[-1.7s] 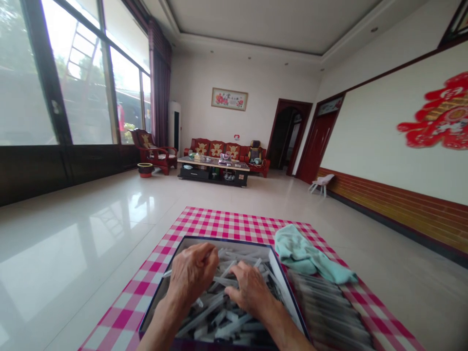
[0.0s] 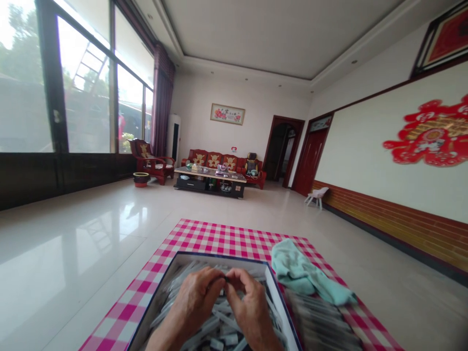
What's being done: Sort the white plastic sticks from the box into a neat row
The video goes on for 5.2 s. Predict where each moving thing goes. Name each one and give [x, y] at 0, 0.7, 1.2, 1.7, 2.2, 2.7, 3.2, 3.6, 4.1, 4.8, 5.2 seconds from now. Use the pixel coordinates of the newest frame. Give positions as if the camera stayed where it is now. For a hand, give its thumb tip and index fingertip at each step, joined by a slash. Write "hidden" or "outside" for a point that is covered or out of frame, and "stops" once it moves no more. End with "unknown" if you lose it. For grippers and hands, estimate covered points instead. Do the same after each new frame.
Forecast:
translucent white plastic stick: [219, 279] [223, 282] [222, 281] [222, 280] [223, 282] [228, 280] [229, 282] [229, 283] stops
left hand: [220, 279]/[226, 288] [220, 286]/[227, 289] [220, 286]/[228, 290] [220, 285]/[227, 290] [221, 286]/[227, 295] [226, 282]/[227, 295] [228, 281]/[229, 293] [228, 284]/[228, 299] [224, 288]/[218, 310] [230, 290]/[226, 305] [225, 289]/[223, 305]
right hand: [227, 281]/[225, 279] [232, 282]/[225, 279] [234, 281]/[228, 279] [234, 281]/[227, 279] [233, 283]/[224, 282] [236, 283]/[230, 279] [237, 283]/[233, 284] [238, 280]/[234, 289] [233, 285]/[230, 294] [234, 277]/[238, 302] [235, 282]/[237, 301]

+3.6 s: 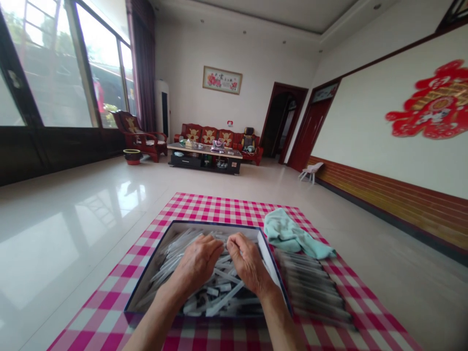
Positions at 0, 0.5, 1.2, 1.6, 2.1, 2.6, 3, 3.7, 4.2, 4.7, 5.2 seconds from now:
translucent white plastic stick: [223, 245] [219, 248] [223, 247] [222, 247] [225, 244] [225, 244] [225, 244] [225, 244] [225, 245] [222, 243] [201, 227]
left hand: [222, 246]/[222, 257] [218, 249]/[212, 266] [224, 250]/[220, 263] [219, 250]/[217, 263] [224, 247]/[222, 258] [223, 248]/[222, 259] [223, 249]/[222, 260] [222, 247]/[224, 254] [222, 247]/[225, 253] [222, 246]/[224, 254] [203, 223]/[204, 226]
right hand: [231, 241]/[227, 249] [227, 246]/[224, 253] [227, 240]/[231, 259] [229, 244]/[230, 259] [230, 238]/[234, 258] [229, 238]/[230, 257] [229, 237]/[231, 263] [229, 238]/[229, 259] [230, 239]/[231, 259] [227, 237]/[227, 260] [228, 233]/[222, 250]

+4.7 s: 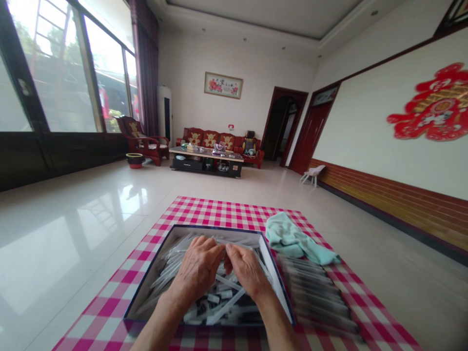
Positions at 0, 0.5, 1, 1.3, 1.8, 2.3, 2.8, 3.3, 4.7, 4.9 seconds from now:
translucent white plastic stick: [223, 248] [201, 231] [185, 238] [182, 235] [222, 247] [227, 250] [226, 254] [227, 254] [256, 231] [302, 243]
left hand: [222, 251]/[225, 259] [204, 228]/[205, 230] [189, 228]/[190, 238] [190, 228]/[190, 229] [223, 250]/[229, 249] [226, 255]/[233, 255] [228, 258]/[222, 276] [226, 254]/[224, 269] [219, 249]/[218, 226] [216, 274]/[221, 267]
right hand: [228, 242]/[228, 266] [229, 238]/[222, 255] [217, 283]/[211, 287] [216, 296]/[211, 293] [235, 246]/[230, 245] [238, 247]/[230, 244] [234, 247]/[228, 247] [235, 242]/[230, 251] [260, 226]/[254, 227] [303, 249]/[293, 243]

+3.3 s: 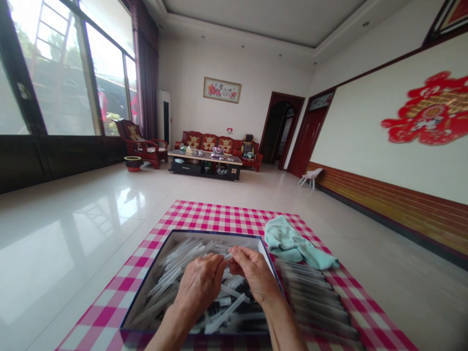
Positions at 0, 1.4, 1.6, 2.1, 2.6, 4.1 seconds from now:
translucent white plastic stick: [226, 259] [255, 236] [301, 248] [307, 283] hidden hidden
left hand: [224, 260]/[223, 275] [218, 255]/[216, 231] [215, 280]/[220, 273] [215, 292]/[215, 300] [220, 297]/[213, 315] [208, 282]/[214, 278]
right hand: [233, 247]/[228, 256] [259, 231]/[253, 232] [301, 254]/[292, 248] [316, 297]/[300, 283] [306, 291]/[295, 281] [233, 312]/[224, 314]

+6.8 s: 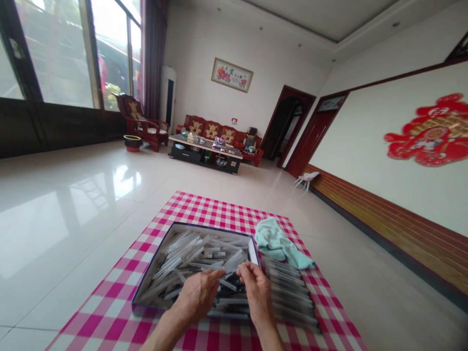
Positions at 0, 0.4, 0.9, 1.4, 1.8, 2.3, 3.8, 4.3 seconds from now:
translucent white plastic stick: [227, 276] [222, 279] [212, 276] [205, 268] [197, 258] [198, 258] [217, 267] [218, 271]
left hand: [215, 281]/[223, 278] [222, 277]/[214, 290] [213, 265]/[210, 280] [209, 262]/[211, 271] [199, 254]/[202, 253] [200, 255]/[204, 257] [218, 270]/[222, 275] [218, 274]/[217, 288]
right hand: [242, 266]/[240, 267] [231, 272]/[227, 278] [224, 285]/[214, 282] [225, 284]/[215, 283] [211, 286]/[201, 291] [211, 284]/[203, 285] [227, 267]/[224, 263] [224, 271]/[222, 265]

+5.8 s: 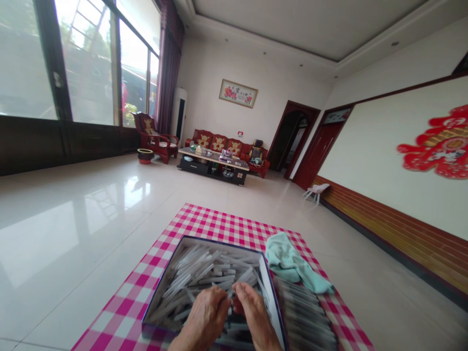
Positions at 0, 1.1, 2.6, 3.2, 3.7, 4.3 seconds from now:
translucent white plastic stick: [229, 295] [230, 297] [230, 300] [231, 299] [232, 294] [211, 267]
left hand: [226, 298]/[225, 313] [225, 298]/[225, 315] [226, 299]/[225, 315] [227, 299]/[227, 313] [224, 295]/[227, 306] [215, 274]/[210, 264]
right hand: [237, 286]/[231, 295] [235, 292]/[233, 298] [234, 291]/[238, 308] [236, 289]/[239, 309] [244, 283]/[245, 300] [234, 310]/[224, 306]

